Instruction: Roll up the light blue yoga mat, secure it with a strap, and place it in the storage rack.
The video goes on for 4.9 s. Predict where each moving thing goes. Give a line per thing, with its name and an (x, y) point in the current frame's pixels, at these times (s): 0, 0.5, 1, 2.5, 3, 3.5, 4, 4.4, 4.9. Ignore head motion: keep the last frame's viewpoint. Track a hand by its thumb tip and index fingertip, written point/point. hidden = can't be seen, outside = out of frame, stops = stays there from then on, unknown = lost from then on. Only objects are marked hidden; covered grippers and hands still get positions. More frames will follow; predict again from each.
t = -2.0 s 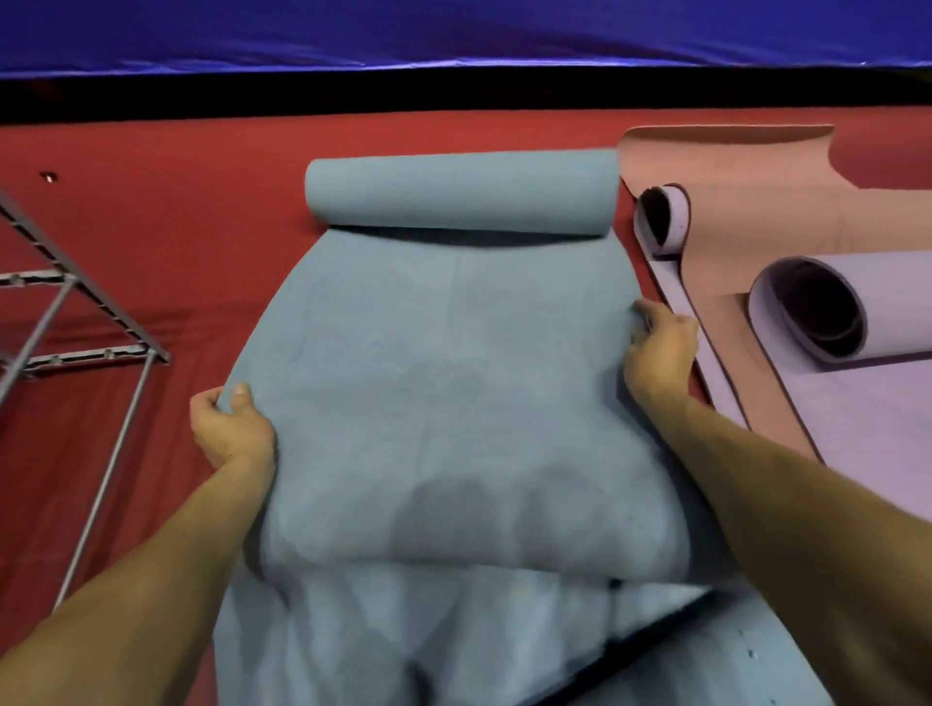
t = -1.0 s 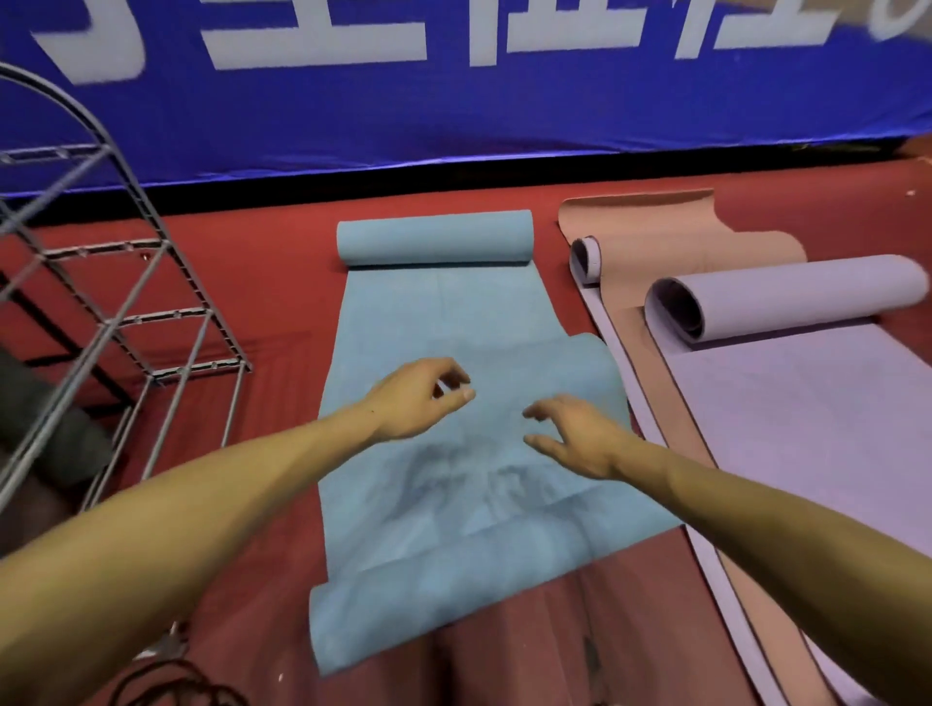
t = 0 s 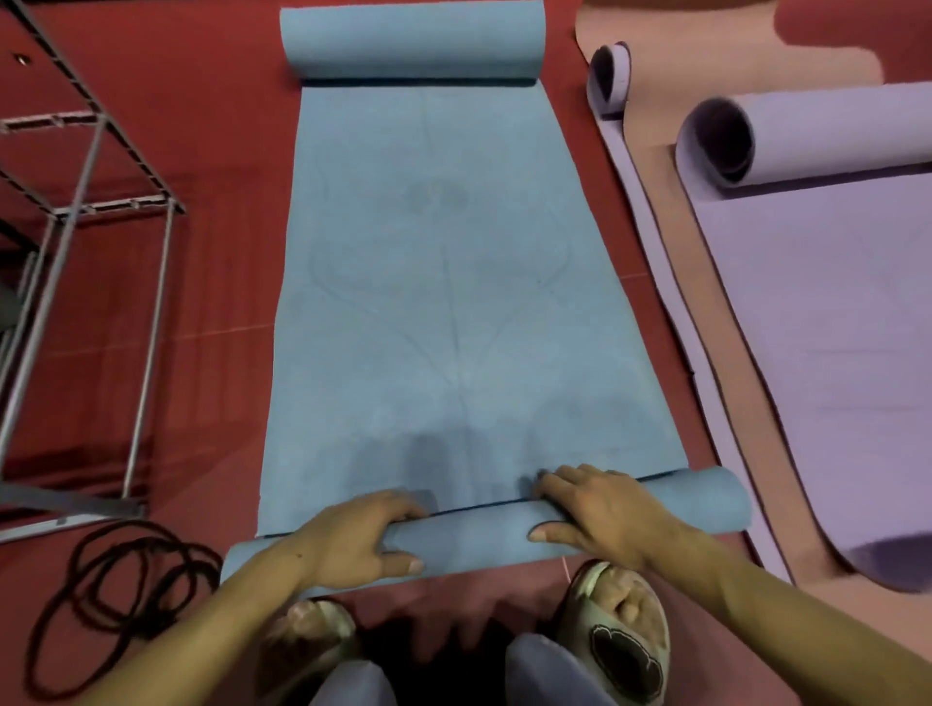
light blue yoga mat: (451, 298) (455, 325) (460, 330) (455, 330) (455, 326) (454, 321) (452, 318) (451, 312) (451, 308)
left hand: (426, 561)/(429, 521) (443, 562)/(434, 550) (444, 573)/(431, 564) (430, 605)/(417, 557) (421, 555)/(425, 522) (425, 528)/(427, 499) (421, 497)/(412, 495) (433, 522)/(405, 491) (424, 494)/(416, 464)
right hand: (529, 533)/(536, 494) (547, 552)/(538, 530) (557, 567)/(556, 552) (573, 579)/(561, 532) (562, 532)/(543, 509) (552, 505)/(559, 476) (573, 520)/(564, 484) (565, 482)/(547, 448) (566, 465)/(557, 447)

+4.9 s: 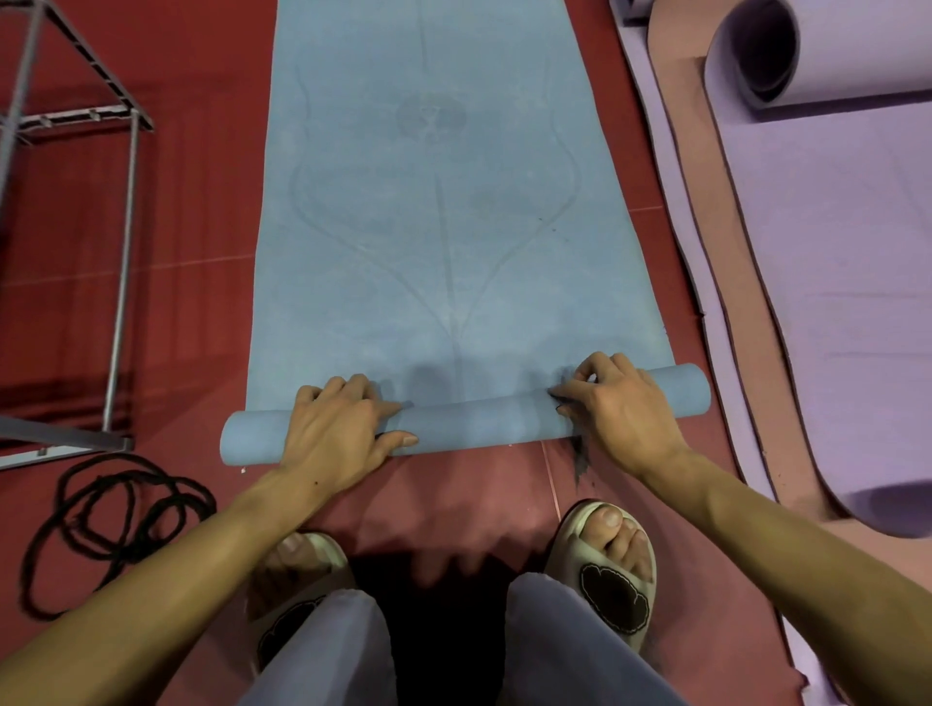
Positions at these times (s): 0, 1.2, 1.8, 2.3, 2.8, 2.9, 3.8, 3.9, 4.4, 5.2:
light blue yoga mat: (444, 233) (444, 218) (439, 204) (439, 242) (437, 235) (437, 230) (436, 220) (437, 215) (437, 207) (436, 201)
left hand: (414, 431)/(406, 402) (399, 426)/(382, 379) (397, 409)/(375, 374) (384, 450)/(379, 409) (382, 430)/(381, 405) (379, 414)/(380, 401) (396, 395)/(387, 357) (396, 381)/(389, 358) (388, 361)/(383, 361) (398, 391)/(381, 353)
right hand: (564, 405)/(555, 387) (563, 378)/(571, 356) (584, 379)/(559, 331) (583, 448)/(541, 409) (571, 419)/(556, 377) (571, 410)/(563, 375) (557, 403)/(573, 371) (558, 390)/(571, 360) (565, 353)/(577, 346) (520, 364)/(557, 336)

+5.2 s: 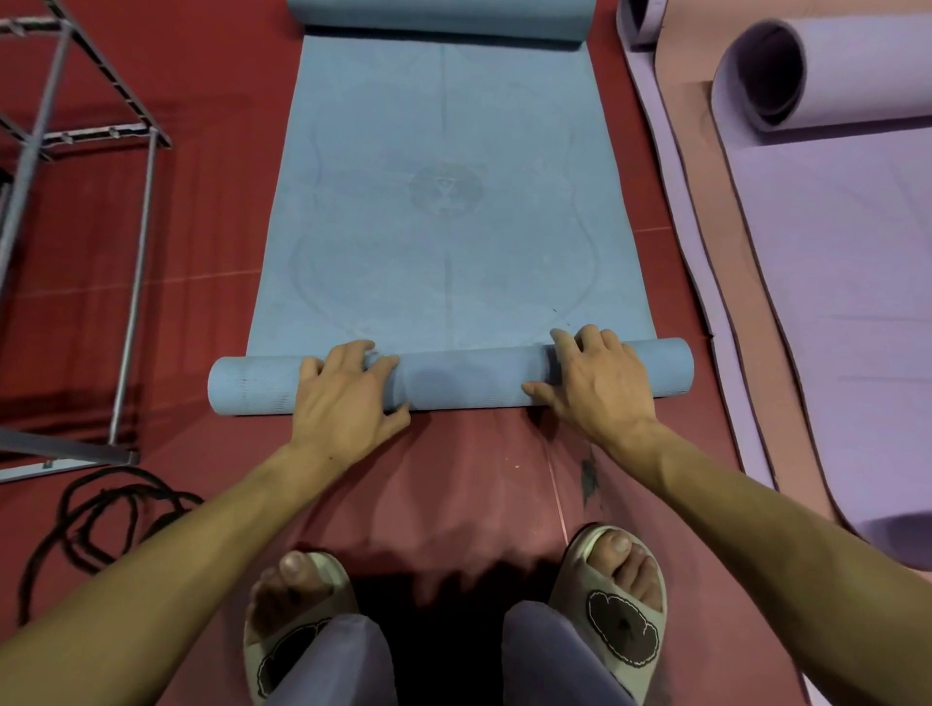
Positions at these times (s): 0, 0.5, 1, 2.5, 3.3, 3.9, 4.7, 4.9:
light blue yoga mat: (447, 221) (448, 217) (448, 207) (456, 223) (454, 244) (449, 268) (450, 248) (451, 243)
left hand: (406, 409)/(389, 371) (396, 384)/(380, 358) (378, 391)/(379, 344) (371, 447)/(365, 364) (379, 444)/(381, 404) (373, 467)/(378, 419) (387, 464)/(373, 390) (399, 450)/(378, 375)
right hand: (529, 385)/(566, 357) (590, 379)/(570, 356) (588, 372)/(572, 353) (578, 419)/(582, 373) (564, 450)/(577, 389) (568, 461)/(574, 400) (533, 430)/(533, 382) (523, 421)/(525, 367)

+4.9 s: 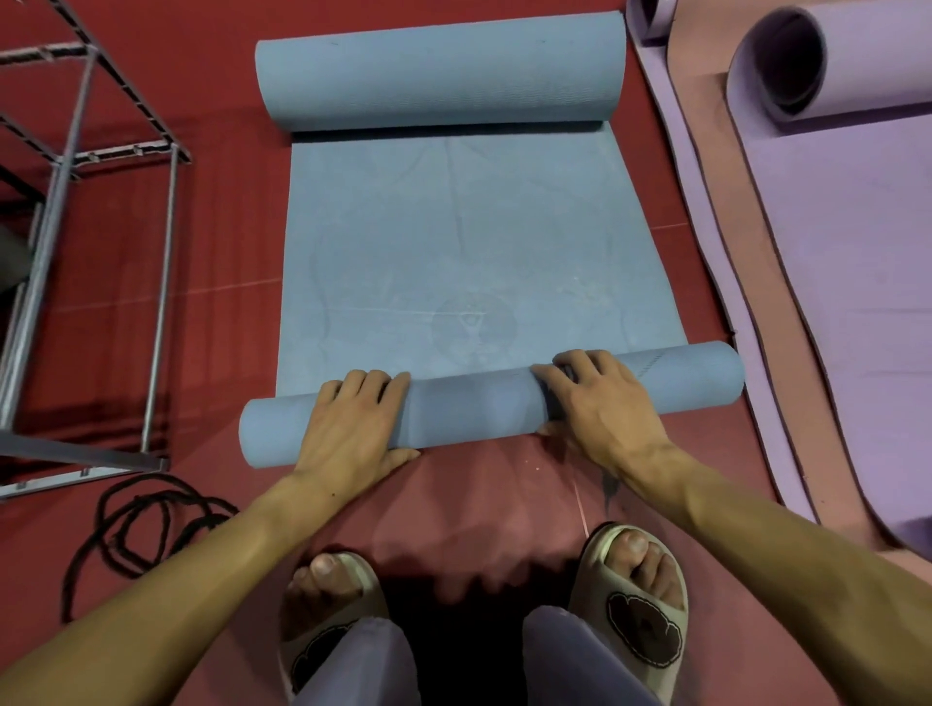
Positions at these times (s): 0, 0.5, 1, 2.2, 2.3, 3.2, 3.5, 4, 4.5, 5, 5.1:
light blue yoga mat: (466, 247) (463, 241) (466, 229) (468, 274) (469, 296) (465, 280) (464, 271) (463, 259) (461, 252) (461, 245) (461, 243)
left hand: (419, 454)/(396, 380) (425, 430)/(405, 372) (420, 388)/(403, 346) (403, 442)/(404, 394) (400, 460)/(407, 423) (417, 418)/(392, 383) (420, 438)/(387, 371) (412, 385)/(386, 340) (405, 357)/(386, 323) (409, 357)/(387, 322) (404, 391)/(385, 317)
right hand: (542, 424)/(542, 370) (570, 422)/(570, 348) (570, 399)/(580, 331) (585, 439)/(572, 377) (590, 460)/(567, 394) (563, 443)/(572, 365) (553, 420)/(572, 352) (555, 398)/(571, 331) (553, 386)/(569, 321) (548, 365)/(566, 311) (560, 376)/(563, 303)

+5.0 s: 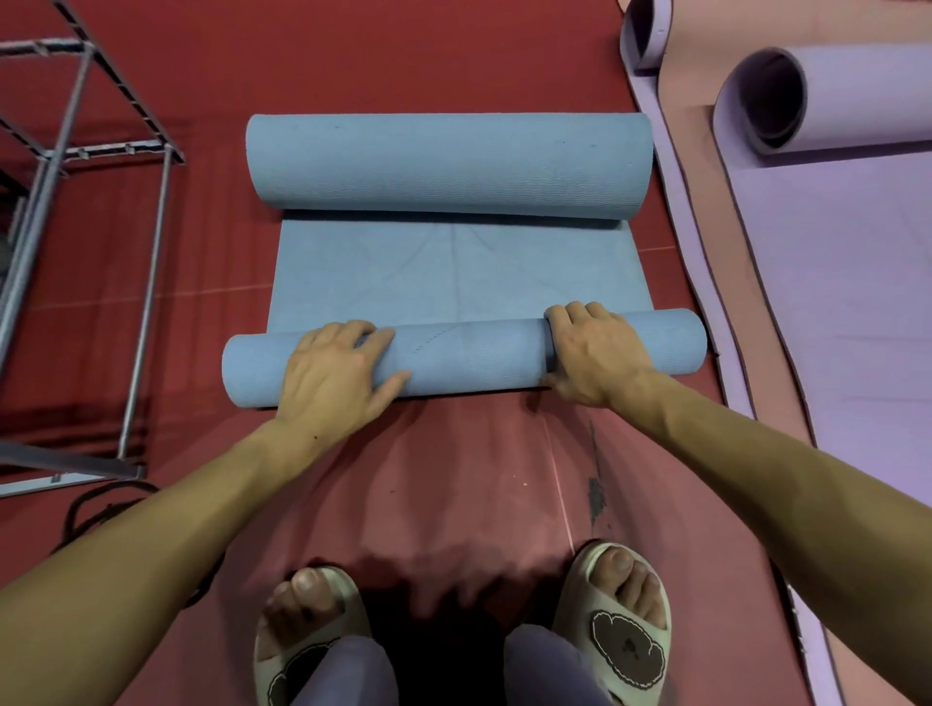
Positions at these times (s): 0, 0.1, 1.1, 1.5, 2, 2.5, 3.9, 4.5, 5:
light blue yoga mat: (457, 259) (457, 256) (470, 370) (467, 353) (464, 349) (467, 335) (468, 312) (463, 387) (462, 364)
left hand: (402, 368)/(380, 332) (395, 401)/(379, 327) (365, 510)/(412, 436) (383, 468)/(396, 403) (415, 461)/(390, 403) (420, 453)/(399, 377) (387, 425)/(385, 332) (409, 514)/(409, 428) (412, 411)/(391, 347)
right hand: (539, 381)/(558, 327) (550, 391)/(555, 319) (574, 488)/(562, 413) (567, 452)/(565, 390) (563, 416)/(554, 397) (562, 371)/(560, 374) (573, 385)/(560, 324) (585, 453)/(557, 376) (578, 478)/(565, 384)

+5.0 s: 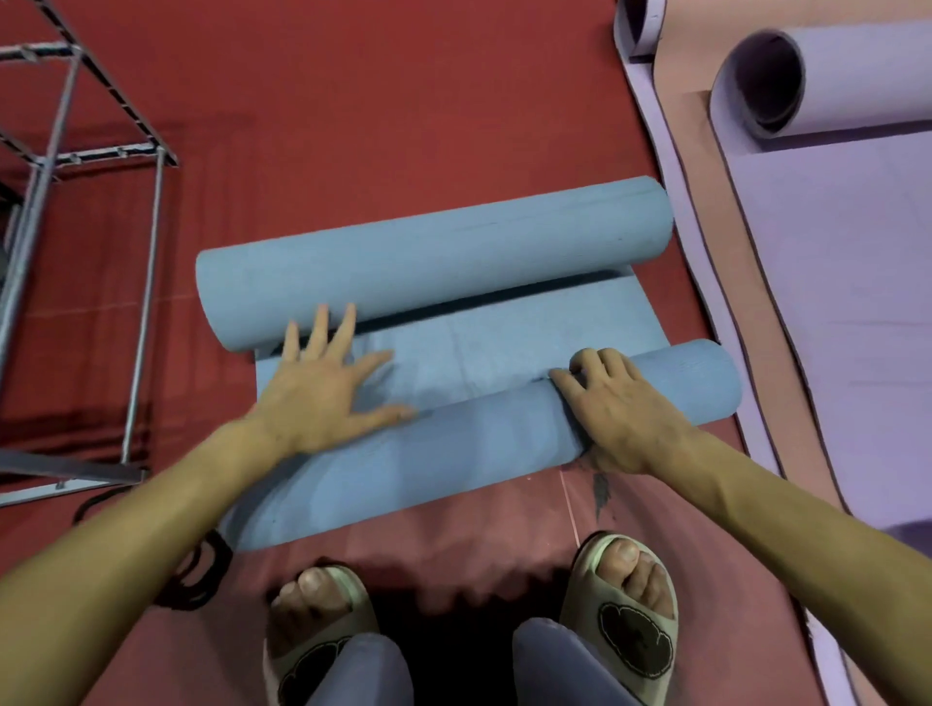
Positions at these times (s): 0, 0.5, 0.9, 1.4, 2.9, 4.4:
light blue yoga mat: (463, 361) (462, 358) (456, 329) (459, 342) (458, 320) (471, 349)
left hand: (414, 409)/(391, 346) (423, 391)/(401, 341) (403, 336)/(388, 280) (429, 386)/(407, 337) (405, 425)/(406, 334) (405, 444)/(403, 372)
right hand: (582, 472)/(566, 378) (561, 456)/(555, 374) (566, 454)/(552, 366) (557, 414)/(555, 351) (546, 396)/(529, 316) (543, 418)/(527, 344)

